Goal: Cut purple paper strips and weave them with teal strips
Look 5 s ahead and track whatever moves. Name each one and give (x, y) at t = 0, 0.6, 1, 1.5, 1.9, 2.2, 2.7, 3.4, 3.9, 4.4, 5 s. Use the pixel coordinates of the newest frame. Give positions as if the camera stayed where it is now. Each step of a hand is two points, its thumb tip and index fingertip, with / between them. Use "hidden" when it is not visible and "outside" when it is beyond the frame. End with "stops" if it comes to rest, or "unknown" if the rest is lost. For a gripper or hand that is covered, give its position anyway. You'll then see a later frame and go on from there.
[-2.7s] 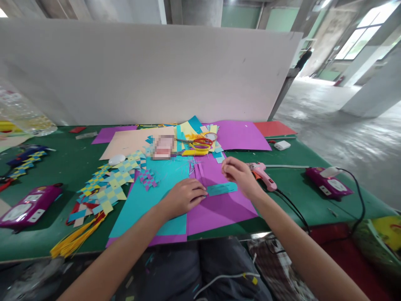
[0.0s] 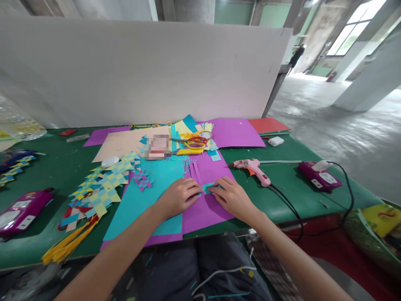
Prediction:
teal and purple woven paper strips: (206, 188) (206, 188) (205, 190) (204, 199) (204, 197) stops
pink hot glue gun: (252, 168) (252, 168) (252, 168) (252, 168) (252, 168) (252, 168) (250, 165) (242, 163) (222, 171) stops
left hand: (200, 196)/(205, 192) (201, 196)/(204, 193) (198, 195)/(204, 193) (204, 196)/(205, 187) (204, 196)/(204, 185) (206, 193)/(201, 185) (200, 187)/(200, 186) (199, 187)/(198, 183) stops
right hand: (214, 193)/(208, 190) (214, 193)/(208, 189) (214, 198)/(211, 193) (217, 189)/(211, 183) (218, 179)/(216, 180) (210, 175)/(204, 172) (240, 167)/(244, 164) (245, 173)/(251, 168) (230, 180)/(232, 176) stops

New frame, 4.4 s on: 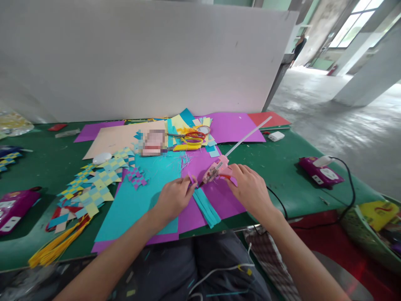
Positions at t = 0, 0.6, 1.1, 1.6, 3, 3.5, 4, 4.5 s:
pink hot glue gun: (219, 168) (218, 167) (218, 168) (218, 167) (249, 164) stops
left hand: (194, 185)/(192, 183) (195, 184)/(192, 182) (195, 185)/(192, 181) (195, 185)/(191, 181) (196, 193)/(199, 184) (198, 196)/(202, 188) stops
right hand: (228, 177)/(229, 173) (229, 176)/(229, 174) (229, 177)/(229, 173) (228, 177)/(229, 172) (213, 189)/(207, 181) (211, 191)/(207, 187) (208, 189)/(210, 191) (207, 189)/(208, 190)

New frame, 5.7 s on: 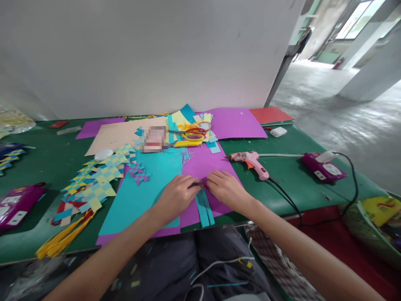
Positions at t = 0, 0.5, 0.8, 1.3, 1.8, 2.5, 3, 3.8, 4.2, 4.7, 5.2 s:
teal and purple woven paper strips: (203, 192) (201, 191) (200, 191) (201, 189) (202, 191) (200, 188) (196, 179) (195, 189) stops
left hand: (200, 191)/(202, 189) (198, 191)/(201, 185) (196, 190)/(202, 185) (196, 189)/(202, 185) (196, 191)/(203, 187) (202, 189)/(199, 179) (198, 179)/(196, 171) (199, 185)/(195, 184) (197, 188)/(195, 187) (196, 190)/(191, 190) (200, 188)/(190, 190)
right hand: (208, 186)/(208, 187) (207, 191)/(203, 187) (207, 192)/(204, 187) (209, 190)/(204, 188) (210, 189)/(205, 188) (210, 191)/(205, 187) (222, 176)/(224, 172) (220, 173)/(223, 183) (224, 175)/(217, 165) (221, 173)/(221, 179) (223, 171)/(222, 172)

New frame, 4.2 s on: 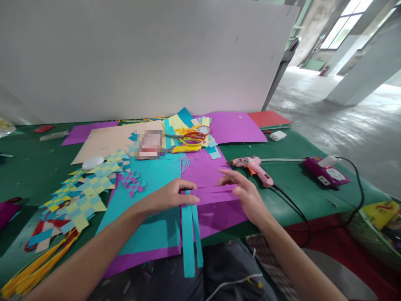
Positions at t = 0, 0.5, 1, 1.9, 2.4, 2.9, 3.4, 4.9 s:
teal and purple woven paper strips: (194, 202) (195, 204) (197, 202) (200, 196) (200, 182) (203, 188) (194, 176) (203, 187)
left hand: (199, 199)/(196, 197) (198, 202)/(192, 201) (202, 200)/(191, 202) (199, 183)/(187, 197) (199, 181)/(188, 195) (205, 193)/(193, 201) (194, 177)/(186, 189) (203, 189)/(193, 198)
right hand: (230, 186)/(221, 173) (225, 182)/(225, 189) (228, 180)/(225, 180) (227, 181)/(228, 185) (235, 173)/(230, 178) (204, 191)/(199, 190) (223, 176)/(224, 184) (204, 194)/(205, 200)

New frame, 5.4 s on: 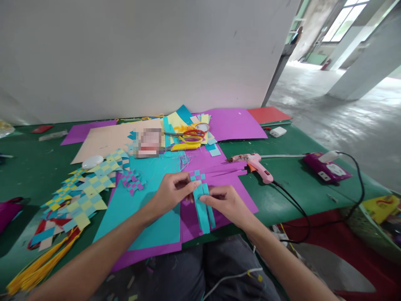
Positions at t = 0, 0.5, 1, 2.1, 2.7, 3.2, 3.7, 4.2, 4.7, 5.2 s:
teal and purple woven paper strips: (201, 181) (203, 180) (203, 180) (202, 185) (203, 192) (201, 191) (202, 191) (201, 179) (202, 178) (207, 187)
left hand: (200, 183)/(192, 195) (202, 191)/(193, 199) (203, 190)/(194, 200) (202, 185)/(190, 195) (200, 192)/(190, 204) (200, 192)/(189, 204) (198, 188)/(187, 201) (188, 184)/(201, 176) (170, 178)/(183, 180) (201, 191)/(207, 188)
right hand: (200, 197)/(216, 207) (203, 192)/(219, 203) (202, 192)/(218, 204) (204, 187)/(205, 177) (208, 184)/(207, 185) (203, 188)/(207, 182) (234, 159)/(231, 169) (227, 177)/(214, 187) (219, 187)/(206, 180) (217, 191)/(219, 190)

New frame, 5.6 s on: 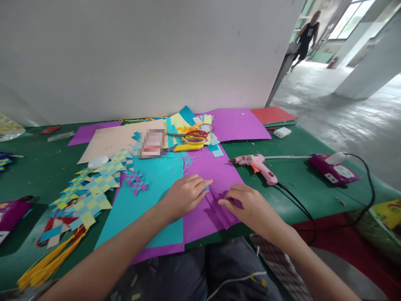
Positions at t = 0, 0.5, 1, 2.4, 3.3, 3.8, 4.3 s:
pink hot glue gun: (257, 164) (257, 164) (257, 163) (233, 169) (235, 170) (253, 166) (253, 166)
left hand: (209, 192)/(213, 183) (212, 190)/(207, 189) (210, 183)/(204, 187) (208, 182)/(205, 187) (209, 182)/(205, 188) (212, 193)/(209, 187) (211, 196)/(211, 188)
right hand: (219, 201)/(226, 207) (217, 192)/(210, 195) (250, 172)/(266, 173) (244, 179)/(245, 172) (244, 179)/(245, 174) (252, 175)/(261, 172) (248, 173)/(258, 165)

